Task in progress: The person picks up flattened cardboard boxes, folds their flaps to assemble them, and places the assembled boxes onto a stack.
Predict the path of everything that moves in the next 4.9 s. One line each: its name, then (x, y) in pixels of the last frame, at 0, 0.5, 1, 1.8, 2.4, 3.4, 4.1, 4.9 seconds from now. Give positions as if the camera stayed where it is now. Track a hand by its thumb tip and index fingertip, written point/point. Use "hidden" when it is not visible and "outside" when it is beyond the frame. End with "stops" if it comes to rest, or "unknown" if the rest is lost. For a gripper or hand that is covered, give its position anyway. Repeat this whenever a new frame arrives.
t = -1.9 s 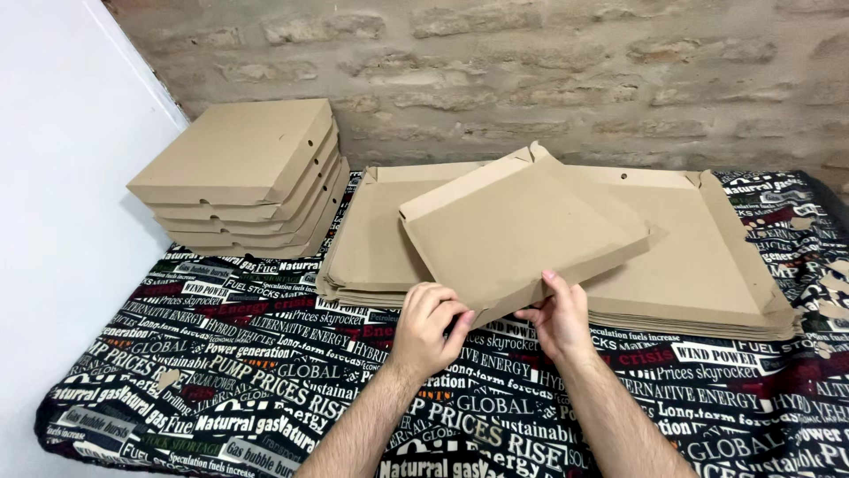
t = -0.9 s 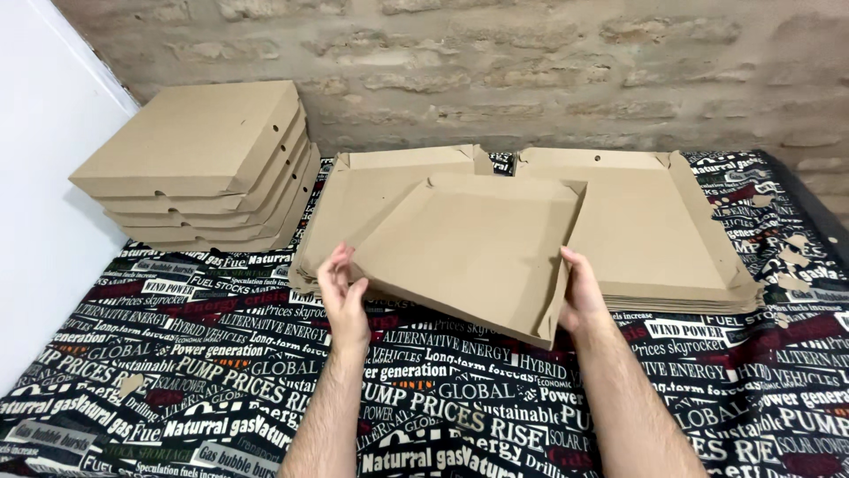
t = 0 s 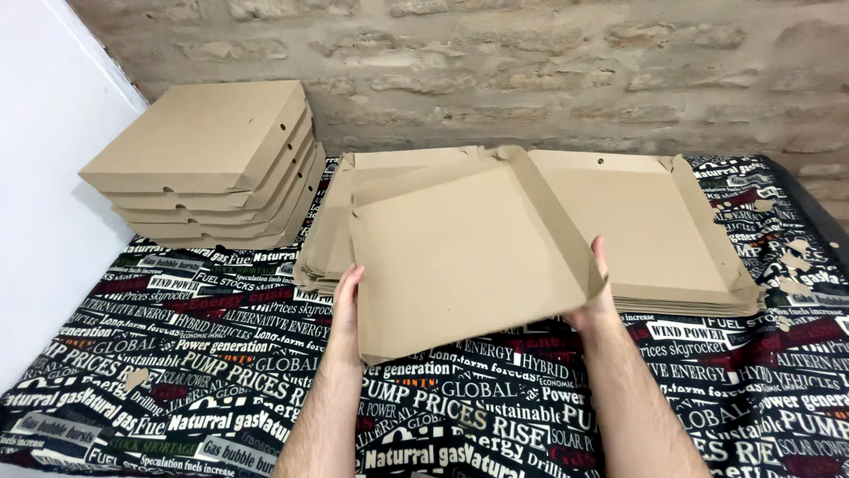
brown cardboard pizza box base: (471, 255) (487, 239) (512, 221) (508, 224) (460, 220) (512, 209) (506, 226) (507, 225)
left hand: (360, 271)/(357, 264) (347, 266)/(372, 268) (455, 312)/(451, 299) (441, 296)/(424, 278) (393, 279)/(386, 271) (418, 287)/(409, 276) (458, 312)/(453, 311) (445, 310)/(438, 310)
right hand: (606, 242)/(547, 234) (574, 240)/(557, 247) (526, 253)/(539, 254) (521, 258)/(535, 253) (535, 256)/(517, 248) (546, 255)/(552, 261) (534, 256)/(527, 254) (525, 258)/(524, 251)

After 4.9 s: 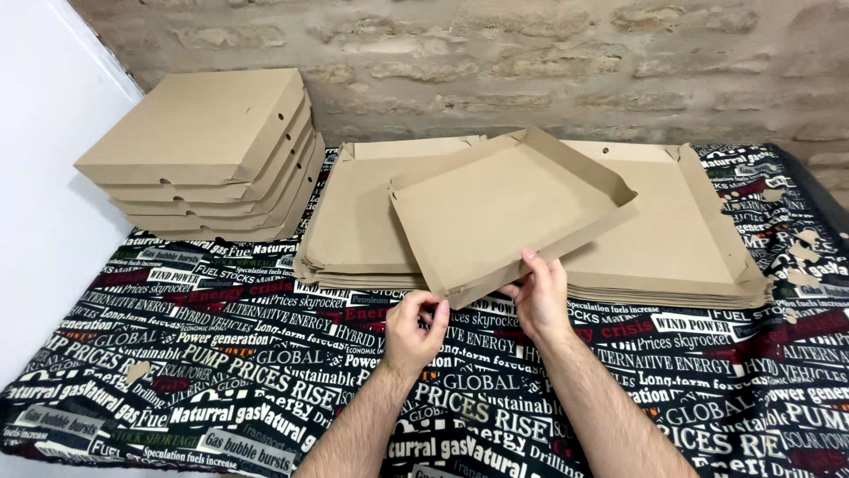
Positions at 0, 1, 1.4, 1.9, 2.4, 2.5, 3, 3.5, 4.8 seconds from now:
brown cardboard pizza box base: (508, 215) (496, 204) (457, 210) (413, 223) (409, 228) (408, 227) (426, 224) stops
brown cardboard pizza box lid with holes: (657, 226) (657, 226) (657, 226) (657, 226) (657, 226) (657, 226) (657, 226) (653, 211) (665, 193)
left hand: (444, 302)/(437, 301) (417, 280)/(401, 262) (378, 270)/(364, 254) (309, 258)/(313, 257) (325, 254)/(313, 255) (328, 255)/(308, 254) (412, 281)/(402, 272) (409, 280)/(403, 277) (416, 283)/(414, 282)
right hand: (526, 249)/(525, 241) (515, 262)/(517, 248) (547, 240)/(549, 226) (505, 261)/(514, 249) (491, 284)/(496, 284) (503, 269)/(505, 278) (577, 283)/(583, 262) (566, 282)/(570, 266) (612, 238)/(615, 231)

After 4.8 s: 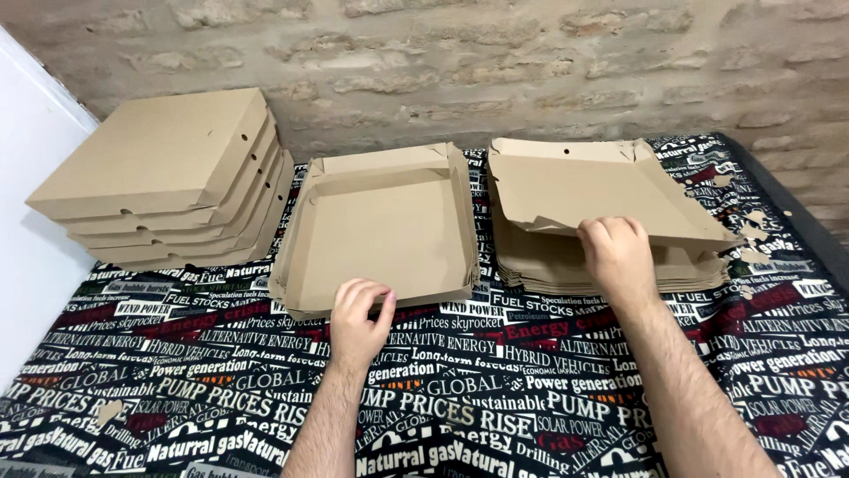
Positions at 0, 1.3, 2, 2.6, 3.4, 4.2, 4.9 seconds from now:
brown cardboard pizza box lid with holes: (600, 193) (608, 234) (518, 214) (490, 223) (514, 213) (485, 203) (492, 263)
left hand: (393, 292)/(391, 293) (524, 285)/(519, 256) (408, 295)/(388, 286) (382, 287)/(359, 252) (460, 310)/(457, 301) (412, 288)/(386, 264) (369, 280)/(369, 263)
right hand: (579, 233)/(581, 226) (562, 266)/(564, 264) (591, 269)/(582, 290) (579, 215)/(578, 228) (557, 245)/(556, 245) (543, 252)/(539, 245) (595, 235)/(570, 244)

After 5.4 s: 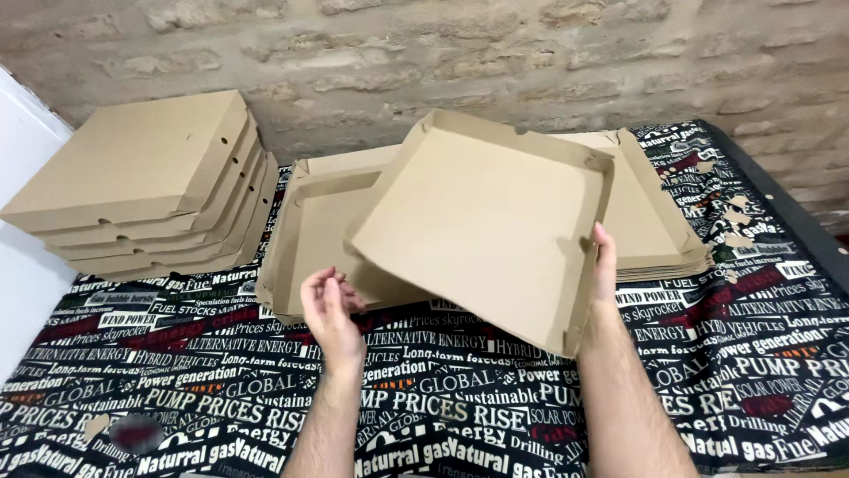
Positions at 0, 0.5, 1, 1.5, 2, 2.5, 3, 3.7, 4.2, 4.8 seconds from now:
brown cardboard pizza box lid with holes: (488, 228) (496, 215) (497, 221) (492, 213) (495, 203) (472, 206) (473, 249) (504, 202) (501, 207) (494, 199)
left hand: (328, 281)/(332, 274) (465, 322)/(462, 318) (460, 326)/(455, 329) (456, 318)/(452, 317) (430, 301)/(407, 280) (384, 285)/(368, 264) (343, 276)/(353, 262) (447, 309)/(443, 291) (436, 304)/(432, 304) (440, 308)/(437, 306)
right hand: (593, 227)/(582, 232) (553, 237)/(549, 234) (559, 233)/(552, 229) (548, 239)/(542, 234) (558, 241)/(549, 231) (610, 245)/(557, 212) (589, 240)/(579, 242) (541, 242)/(546, 245) (541, 242)/(543, 249) (534, 248)/(535, 243)

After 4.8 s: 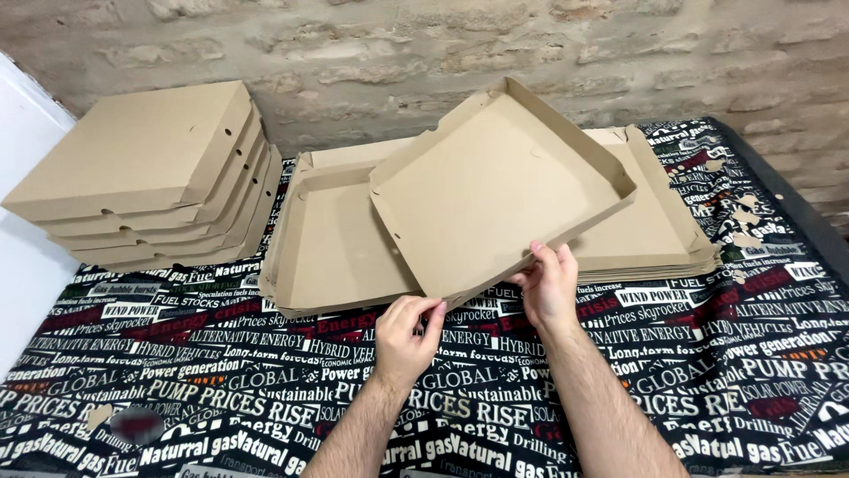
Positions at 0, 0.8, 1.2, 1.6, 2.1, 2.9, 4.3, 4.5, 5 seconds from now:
brown cardboard pizza box base: (342, 239) (362, 235) (358, 236) (353, 238) (352, 239) (350, 238) (341, 259) (338, 264) (312, 309)
brown cardboard pizza box lid with holes: (499, 194) (596, 130) (530, 106) (504, 94) (466, 98) (415, 106) (348, 186) (345, 194) (361, 223)
left hand: (443, 303)/(440, 302) (309, 319)/(270, 288) (312, 317)/(283, 300) stops
right hand: (538, 244)/(540, 240) (619, 190)/(661, 185) (544, 148)/(568, 117) (522, 133)/(538, 102) (489, 146)/(505, 109) (445, 147)/(457, 107) (364, 197)/(365, 170) (356, 206)/(356, 183) (375, 285)/(354, 255)

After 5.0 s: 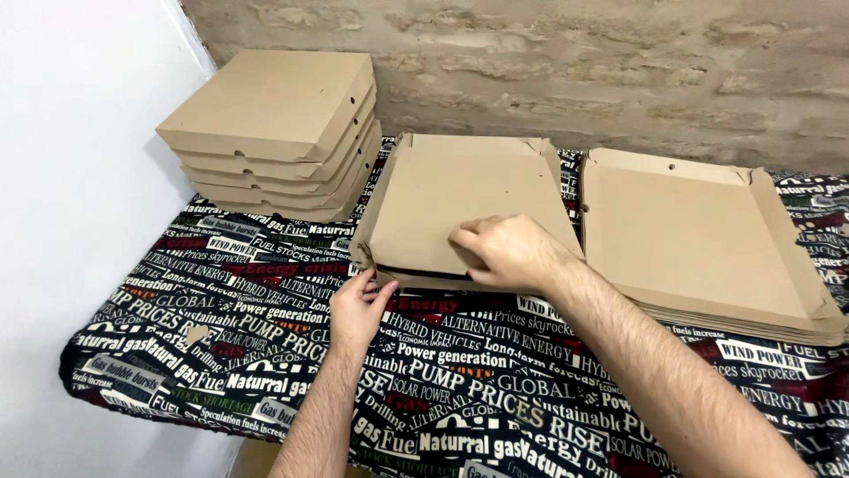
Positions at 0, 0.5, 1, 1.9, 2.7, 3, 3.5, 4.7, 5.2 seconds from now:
brown cardboard pizza box lid with holes: (470, 210) (470, 212) (470, 218) (471, 238) (503, 261) (497, 255) (413, 160) (262, 74) (262, 74)
left hand: (395, 285)/(373, 268) (393, 286)/(373, 268) (393, 290)/(379, 251) (361, 274)/(363, 259) (376, 282)/(384, 263) (447, 303)/(425, 295) (353, 217)/(327, 214) (307, 122)/(301, 147) (503, 276)/(495, 259)
right hand: (470, 273)/(455, 240) (468, 288)/(452, 257) (521, 248)/(524, 234) (549, 288)/(566, 314) (601, 243)/(599, 248) (602, 242)/(591, 250) (598, 256)/(565, 261) (536, 301)/(531, 308) (566, 278)/(566, 285)

